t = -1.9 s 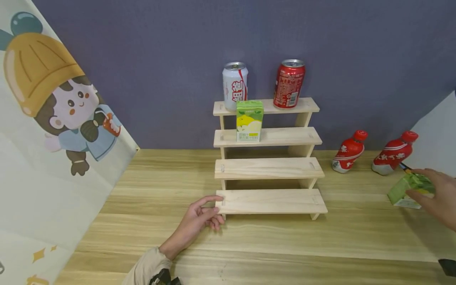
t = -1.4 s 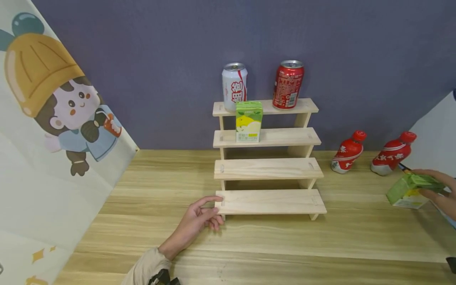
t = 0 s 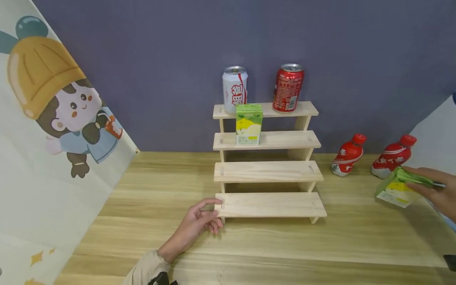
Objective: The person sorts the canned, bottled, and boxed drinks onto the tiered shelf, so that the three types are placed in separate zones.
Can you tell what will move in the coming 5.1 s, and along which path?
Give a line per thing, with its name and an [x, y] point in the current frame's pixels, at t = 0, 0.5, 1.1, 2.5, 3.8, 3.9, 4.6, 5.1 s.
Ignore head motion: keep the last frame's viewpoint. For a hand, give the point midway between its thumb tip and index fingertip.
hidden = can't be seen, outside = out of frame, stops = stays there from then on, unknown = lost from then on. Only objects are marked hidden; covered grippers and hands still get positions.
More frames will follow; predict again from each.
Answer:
green and yellow juice box: [401, 188] [392, 183] [381, 175] [329, 145] [287, 123] stops
right hand: [412, 173] [403, 169] [393, 166] [337, 141] [290, 109] [290, 108] [292, 108] [304, 115]

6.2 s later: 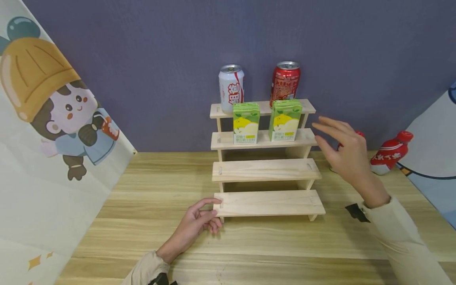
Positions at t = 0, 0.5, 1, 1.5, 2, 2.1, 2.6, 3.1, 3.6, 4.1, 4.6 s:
red plastic drink bottle: [360, 136] [360, 136] [360, 136] [360, 136] [337, 153] [337, 154] [341, 156] [334, 157] [320, 150] hidden [313, 147]
right hand: [318, 132] [339, 133] [353, 133] [356, 138] [353, 141] [352, 141] [353, 142] [351, 141] [352, 132] [350, 129] [346, 126]

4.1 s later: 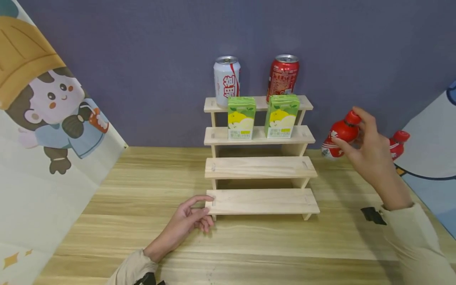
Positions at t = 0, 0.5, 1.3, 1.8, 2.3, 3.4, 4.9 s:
red plastic drink bottle: [341, 135] [338, 131] [337, 124] [316, 126] [287, 128] [246, 144] [244, 148]
right hand: [348, 127] [344, 124] [341, 120] [321, 121] [288, 122] [242, 135] [245, 138]

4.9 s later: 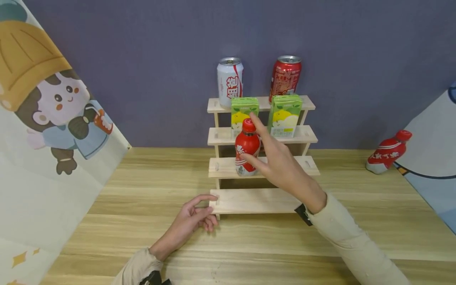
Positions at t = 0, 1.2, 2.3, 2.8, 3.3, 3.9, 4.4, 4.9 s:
red plastic drink bottle: [388, 153] [388, 153] [388, 153] [388, 153] [383, 151] [383, 151] [381, 150] [375, 147]
right hand: [249, 138] [303, 141] [375, 123] [387, 124] [400, 135] [395, 139] [394, 139] [388, 139]

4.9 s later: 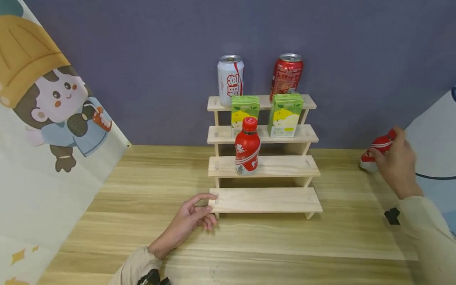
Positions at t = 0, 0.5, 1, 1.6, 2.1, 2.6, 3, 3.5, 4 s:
red plastic drink bottle: [380, 150] [370, 145] [367, 144] [374, 146] [366, 148] [356, 150] [335, 151] [301, 152] hidden
right hand: [389, 139] [380, 134] [375, 132] [370, 132] [360, 133] [351, 135] [335, 136] [306, 141] unknown

